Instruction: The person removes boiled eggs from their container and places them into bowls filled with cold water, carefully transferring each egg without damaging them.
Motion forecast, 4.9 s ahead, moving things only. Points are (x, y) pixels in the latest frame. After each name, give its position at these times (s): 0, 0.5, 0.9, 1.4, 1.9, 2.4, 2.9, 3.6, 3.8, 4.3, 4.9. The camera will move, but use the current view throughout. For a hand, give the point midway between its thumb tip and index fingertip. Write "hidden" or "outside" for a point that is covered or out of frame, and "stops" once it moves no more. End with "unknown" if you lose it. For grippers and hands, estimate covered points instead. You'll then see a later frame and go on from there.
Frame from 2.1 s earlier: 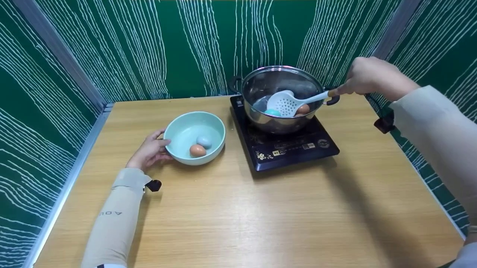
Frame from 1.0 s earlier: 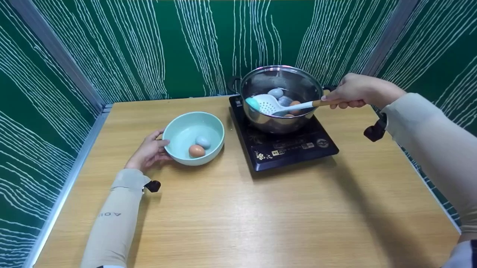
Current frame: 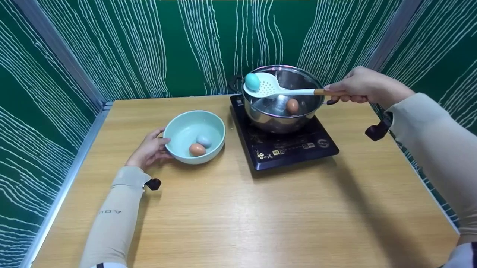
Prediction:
white slotted spoon with wooden handle: (283, 92) (280, 87) (267, 88) (240, 101) (226, 124) (221, 136) (218, 137) (225, 123) (226, 114) (235, 96) (260, 79)
turquoise egg: (253, 82) (249, 77) (235, 78) (208, 95) (196, 125) (191, 142) (190, 150) (195, 150) stops
right hand: (336, 94) (335, 90) (323, 89) (299, 102) (282, 120) (274, 130) (271, 130) (275, 121) (279, 116) (293, 101) (319, 89)

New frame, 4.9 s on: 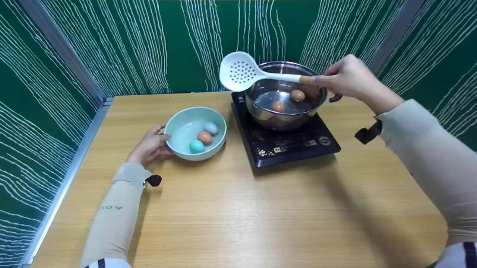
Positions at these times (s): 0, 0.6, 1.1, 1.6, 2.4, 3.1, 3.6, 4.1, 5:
white slotted spoon with wooden handle: (262, 74) (287, 70) (305, 78) (309, 87) (300, 104) (292, 108) (293, 106) (291, 98) (285, 80)
brown egg: (279, 107) (279, 107) (279, 107) (279, 107) (277, 110) (267, 107) (263, 102) (263, 95) (261, 77)
right hand: (322, 85) (349, 80) (363, 81) (367, 84) (359, 89) (347, 99) (348, 100) (351, 94) (345, 80)

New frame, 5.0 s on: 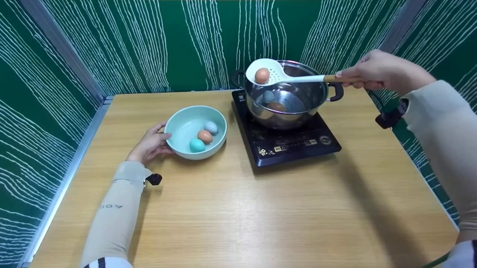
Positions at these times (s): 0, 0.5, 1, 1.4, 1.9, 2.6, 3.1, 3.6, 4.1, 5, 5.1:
white slotted spoon with wooden handle: (286, 79) (265, 77) (241, 91) (230, 108) (224, 123) (222, 129) (219, 130) (219, 124) (225, 101) (277, 65) (284, 65)
brown egg: (262, 76) (240, 75) (217, 92) (207, 112) (200, 128) (196, 137) (191, 144) (187, 147) stops
right hand: (346, 79) (326, 76) (303, 92) (289, 108) (280, 122) (273, 128) (269, 127) (269, 123) (280, 107) (336, 75) (341, 75)

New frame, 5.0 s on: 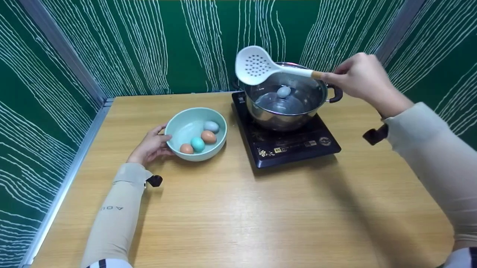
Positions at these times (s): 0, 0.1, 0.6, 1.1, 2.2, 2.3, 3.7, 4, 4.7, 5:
white slotted spoon with wooden handle: (277, 68) (283, 68) (304, 72) (315, 71) (315, 94) (315, 95) (289, 109) (292, 110) (288, 104) (288, 94)
pale blue-grey egg: (283, 92) (283, 92) (283, 92) (283, 92) hidden hidden hidden hidden (261, 103) (261, 92)
right hand: (335, 77) (340, 78) (362, 78) (372, 77) (371, 84) (373, 84) (345, 101) (348, 98) (349, 98) (347, 93)

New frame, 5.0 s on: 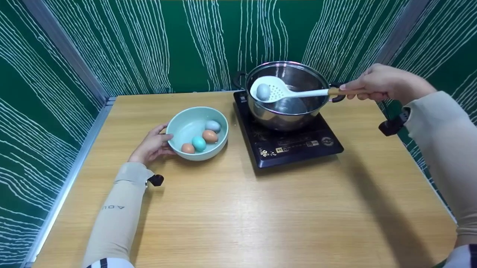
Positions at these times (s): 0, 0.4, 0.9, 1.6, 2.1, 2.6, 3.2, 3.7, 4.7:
white slotted spoon with wooden handle: (290, 94) (290, 86) (274, 81) (238, 107) (234, 123) (233, 124) (227, 124) (225, 113) (265, 69)
pale blue-grey egg: (263, 92) (264, 84) (248, 80) (211, 110) (208, 129) (208, 134) (202, 145) (193, 149) (193, 149)
right hand: (350, 93) (351, 85) (338, 78) (301, 104) (293, 118) (290, 119) (280, 117) (280, 110) (327, 75)

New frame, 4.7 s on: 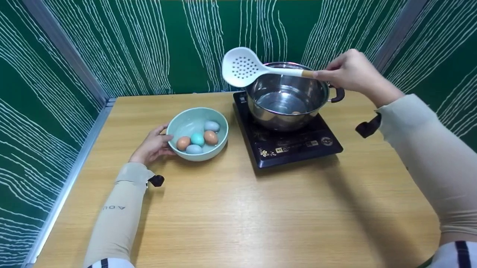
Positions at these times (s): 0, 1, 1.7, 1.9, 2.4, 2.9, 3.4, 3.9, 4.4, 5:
white slotted spoon with wooden handle: (265, 69) (309, 77) (310, 91) (307, 93) (299, 100) (287, 107) (287, 108) (287, 103) (286, 97) (288, 90)
brown egg: (296, 113) hidden hidden hidden hidden hidden (261, 101) (258, 93) (259, 86) (258, 79)
right hand: (326, 76) (366, 82) (361, 93) (359, 92) (351, 97) (339, 104) (342, 104) (341, 102) (341, 98) (343, 93)

